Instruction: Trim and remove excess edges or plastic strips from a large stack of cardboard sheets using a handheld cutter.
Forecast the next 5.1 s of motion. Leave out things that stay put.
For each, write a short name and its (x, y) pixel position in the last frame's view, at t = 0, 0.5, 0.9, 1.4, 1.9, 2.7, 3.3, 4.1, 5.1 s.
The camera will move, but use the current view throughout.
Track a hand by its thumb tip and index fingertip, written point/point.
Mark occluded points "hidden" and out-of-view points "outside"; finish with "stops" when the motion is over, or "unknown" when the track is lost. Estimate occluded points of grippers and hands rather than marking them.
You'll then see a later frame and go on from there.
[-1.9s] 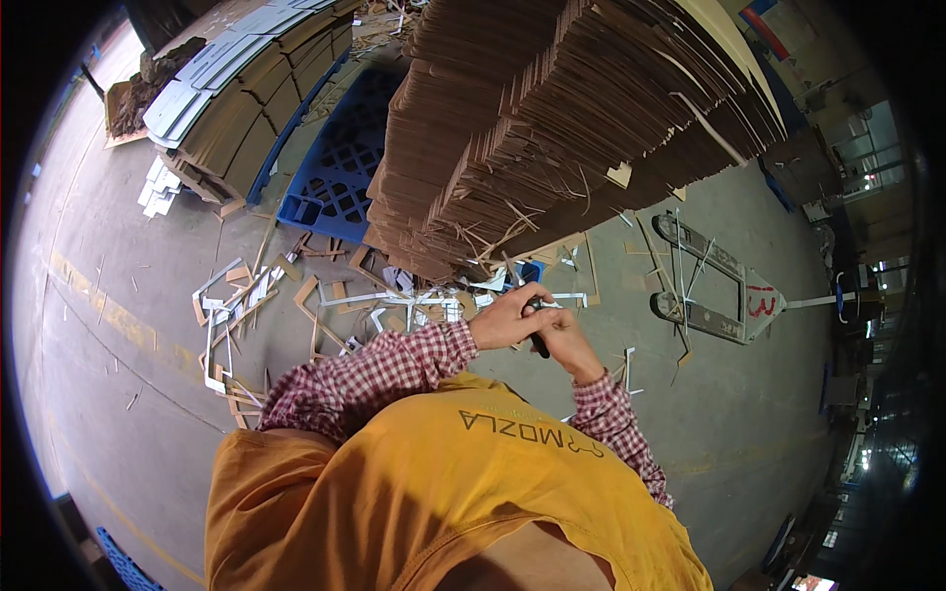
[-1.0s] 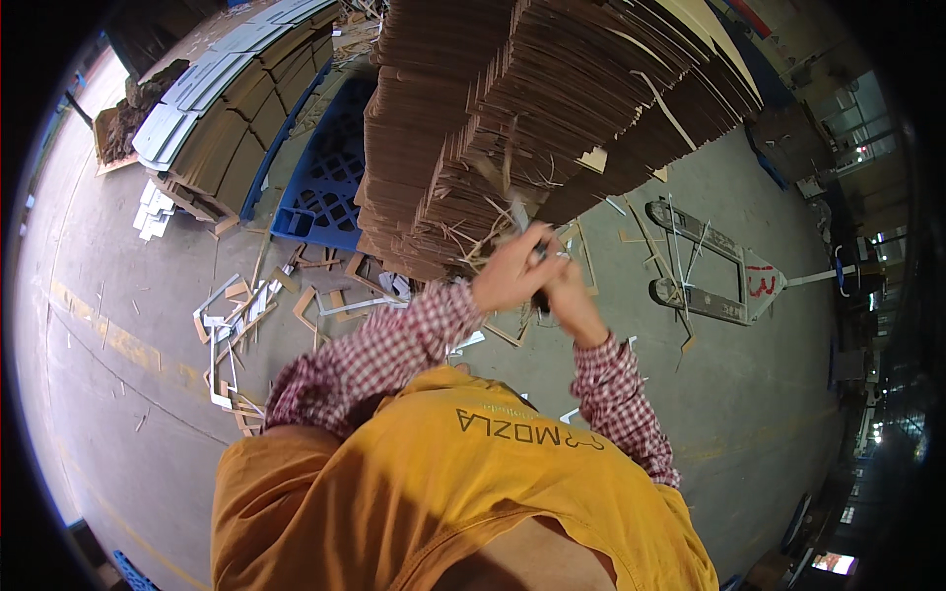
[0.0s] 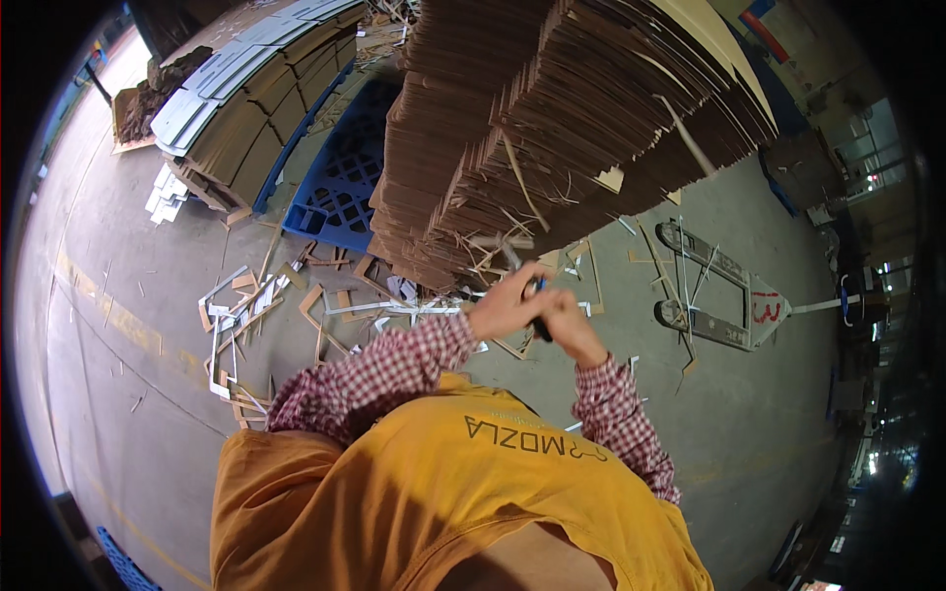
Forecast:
green-handled long-nose cutter pliers: (531, 288) (526, 294) (534, 255) (531, 290) (534, 293) (626, 221) (627, 206) (560, 273) (567, 260)
left hand: (555, 285)/(555, 263) (548, 293)/(547, 270) (560, 267)/(557, 242) (560, 293)/(556, 272) (562, 300)/(563, 279) (559, 197)/(553, 153) (552, 171)/(574, 152) (549, 142)/(585, 130) (563, 93)/(616, 76)
right hand: (538, 280)/(530, 296) (529, 283)/(528, 306) (544, 250)/(532, 269) (544, 279)/(538, 298) (550, 288)/(542, 301) (621, 239)/(603, 253) (622, 224)/(601, 234) (566, 277)/(554, 293) (575, 269)/(557, 283)

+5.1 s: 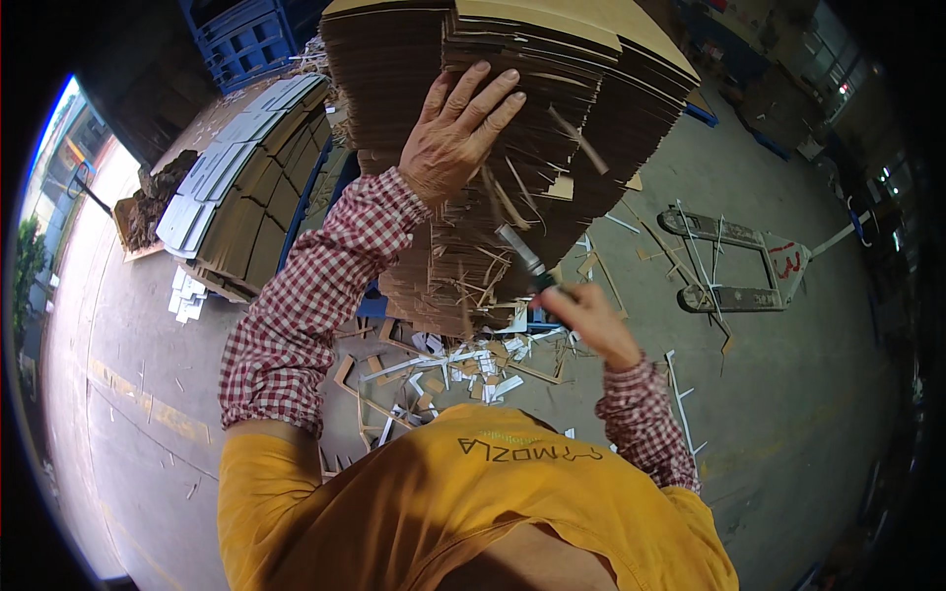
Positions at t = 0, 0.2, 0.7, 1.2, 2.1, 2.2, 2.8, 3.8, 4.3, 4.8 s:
green-handled long-nose cutter pliers: (541, 276) (592, 184) (570, 217) (610, 166) (616, 176) (613, 163) (644, 164) (621, 285) (710, 108) outside
left hand: (488, 127)/(523, 95) (504, 125)/(524, 96) (504, 113)/(517, 93) (509, 105)/(516, 94) (531, 108)/(557, 68) (530, 106)/(553, 71) (543, 90)/(560, 76) (524, 172)/(543, 164) (457, 80)/(444, 57) (483, 87)/(460, 64)
right hand: (548, 283)/(540, 300) (582, 218)/(569, 234) (569, 238)/(560, 257) (606, 183)/(590, 206) (606, 205)/(590, 222) (615, 181)/(596, 199) (657, 178)/(628, 187) (634, 290)/(611, 305) (705, 128)/(688, 107) outside

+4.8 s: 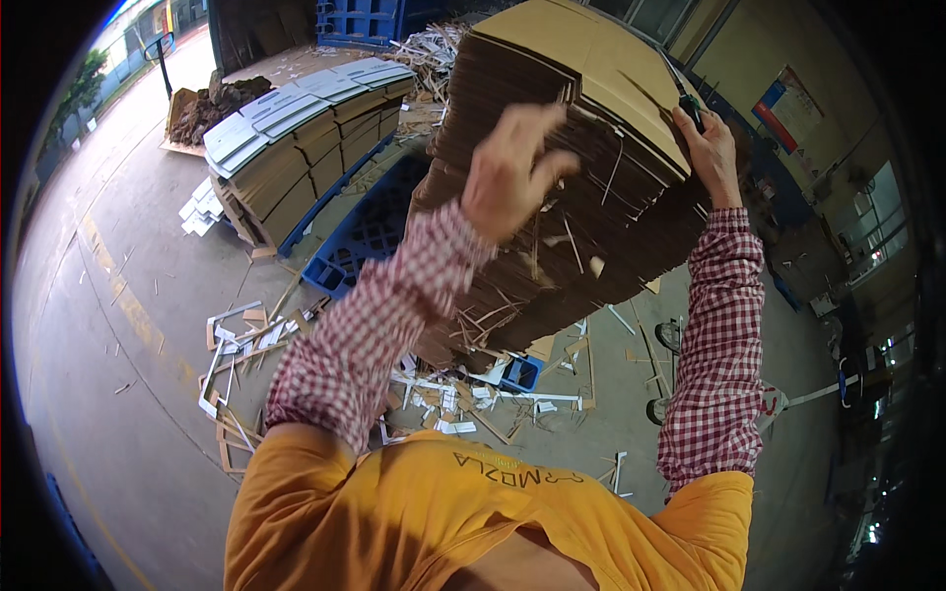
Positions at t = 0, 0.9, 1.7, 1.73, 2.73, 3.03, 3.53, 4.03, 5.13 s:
green-handled long-nose cutter pliers: (687, 100) (683, 99) (681, 101) (681, 101) (686, 97) (689, 102) (690, 105) (698, 111) (604, 259)
left hand: (570, 157)/(562, 130) (640, 171)/(650, 165) (585, 209)/(629, 199) (584, 208)/(624, 199) (554, 194)/(541, 193) (605, 201)/(631, 186) (609, 201)/(621, 194) (546, 266)/(535, 243) (552, 207)/(520, 201)
right hand: (679, 109)/(689, 113) (671, 109)/(683, 125) (671, 112)/(686, 126) (673, 112)/(687, 127) (677, 111)/(692, 121) (677, 112)/(689, 114) (676, 116)/(688, 114) (675, 117)/(688, 115) (607, 273)/(588, 281)

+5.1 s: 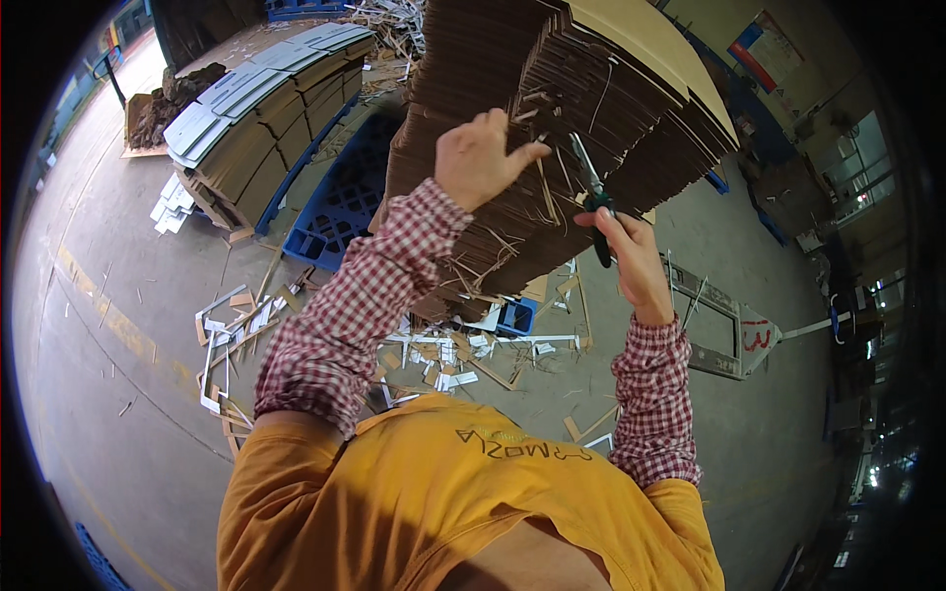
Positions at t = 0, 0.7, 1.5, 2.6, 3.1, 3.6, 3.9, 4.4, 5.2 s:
green-handled long-nose cutter pliers: (596, 197) (561, 232) (572, 214) (577, 242) (540, 255) (523, 284) (528, 215) (544, 265) (517, 297)
left hand: (537, 147)/(502, 143) (528, 115)/(510, 102) (521, 143)/(519, 131) (500, 211)/(490, 198) (490, 161)/(482, 146) (480, 163)/(477, 158) (477, 151)/(470, 147) stops
right hand: (601, 211)/(581, 220) (559, 253)/(545, 264) (564, 241)/(549, 261) (583, 257)/(564, 262) (548, 258)/(534, 271) (531, 276)/(518, 296) (532, 228)/(517, 247) (541, 284)/(528, 294) (525, 300)/(513, 320)

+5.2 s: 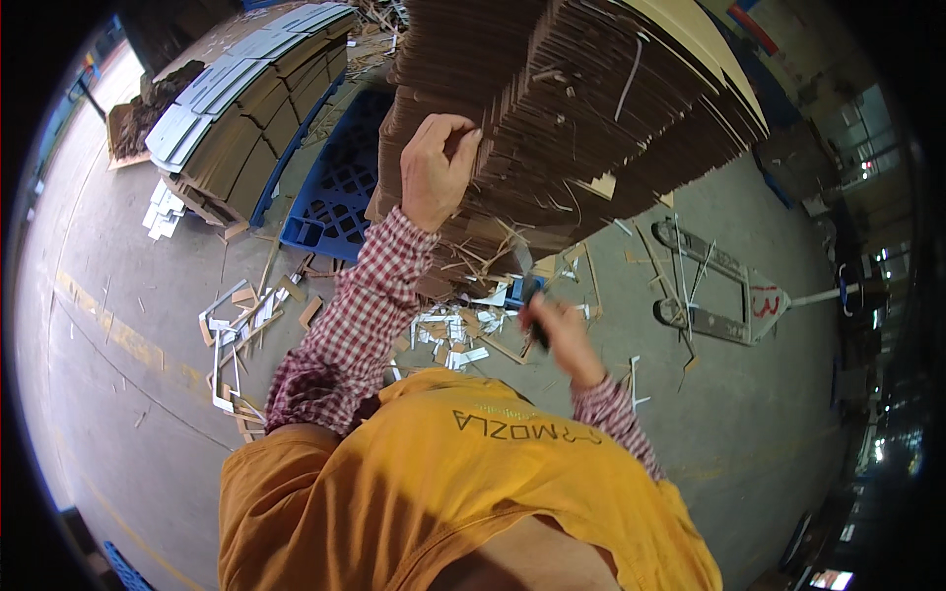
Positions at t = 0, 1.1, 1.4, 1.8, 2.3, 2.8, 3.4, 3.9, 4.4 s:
green-handled long-nose cutter pliers: (529, 287) (533, 187) (560, 304) (575, 319) (553, 293) (562, 334) (601, 355) (589, 286) (537, 258)
left hand: (485, 132)/(473, 121) (487, 123)/(489, 107) (521, 220)/(525, 214) (505, 195)/(533, 177) (481, 229)/(497, 206) (451, 201)/(468, 191) (511, 183)/(479, 164) (471, 201)/(461, 197) (460, 206)/(435, 193)
right hand: (538, 291)/(526, 311) (520, 219)/(516, 234) (557, 312)/(542, 331) (568, 328)/(550, 344) (546, 305)/(534, 323) (557, 342)/(544, 357) (594, 360)/(582, 361) (594, 296)/(579, 305) (535, 280)/(536, 294)

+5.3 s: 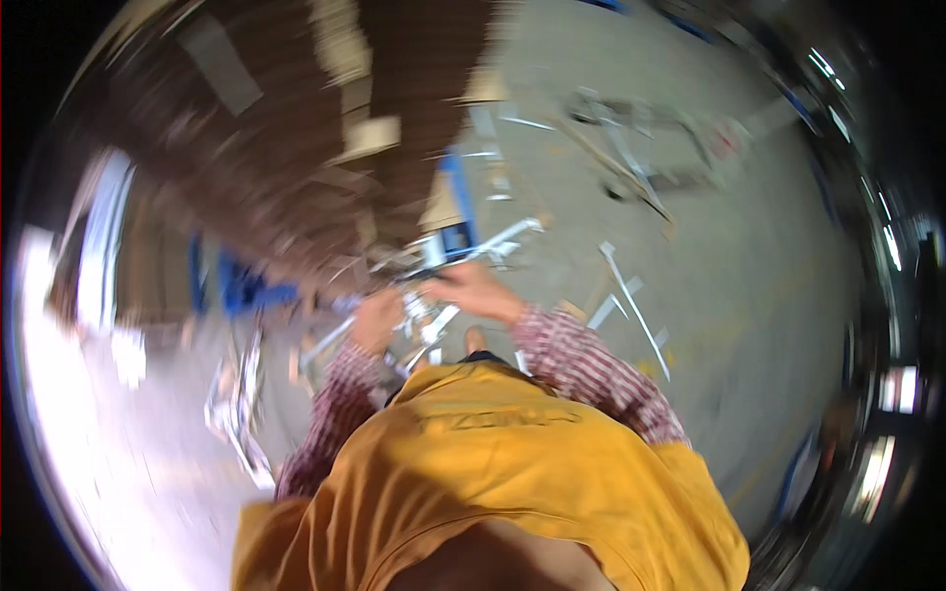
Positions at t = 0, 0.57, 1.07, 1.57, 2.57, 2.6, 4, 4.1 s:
green-handled long-nose cutter pliers: (424, 275) (419, 266) (420, 279) (376, 251) (411, 260) (418, 266) (384, 271) (421, 316)
left hand: (399, 303)/(398, 304) (333, 239)/(330, 242) (347, 247)/(339, 247) (297, 238)/(289, 236) (337, 253)/(327, 256) (347, 261)/(340, 264) (382, 256)/(387, 249) (407, 293)/(414, 288)
right hand: (425, 290)/(431, 289) (425, 271)/(439, 280) (428, 280)/(443, 292) (379, 254)/(396, 269) (404, 258)/(422, 265) (416, 267)/(434, 274) (384, 269)/(393, 279) (412, 316)/(420, 315)

